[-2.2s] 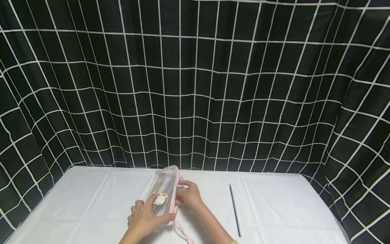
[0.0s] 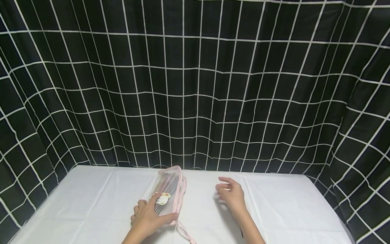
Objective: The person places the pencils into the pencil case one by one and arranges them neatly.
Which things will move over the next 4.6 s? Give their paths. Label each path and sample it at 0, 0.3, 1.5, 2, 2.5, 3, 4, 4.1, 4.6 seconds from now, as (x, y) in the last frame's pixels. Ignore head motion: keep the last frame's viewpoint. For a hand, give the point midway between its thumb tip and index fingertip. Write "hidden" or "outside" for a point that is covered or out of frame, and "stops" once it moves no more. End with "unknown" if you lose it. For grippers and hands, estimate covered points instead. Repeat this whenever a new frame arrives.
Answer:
dark blue-grey pencil: (238, 211) (238, 211) (238, 211) (237, 210) (237, 210) (237, 211) (231, 206) (231, 206) (226, 205)
right hand: (225, 177) (231, 176) (240, 183) (239, 189) (239, 190) (240, 190) (236, 186) (235, 185) (232, 184)

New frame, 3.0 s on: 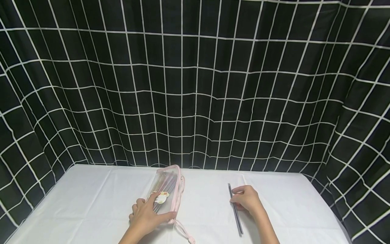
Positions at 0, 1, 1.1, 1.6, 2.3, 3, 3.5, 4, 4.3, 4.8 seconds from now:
dark blue-grey pencil: (235, 209) (229, 204) (229, 205) (224, 204) (216, 203) (206, 198) (200, 197) (195, 195) (192, 193) (186, 192)
right hand: (238, 189) (234, 184) (233, 184) (230, 183) (222, 183) (214, 178) (208, 177) (204, 176) (201, 175) (197, 174)

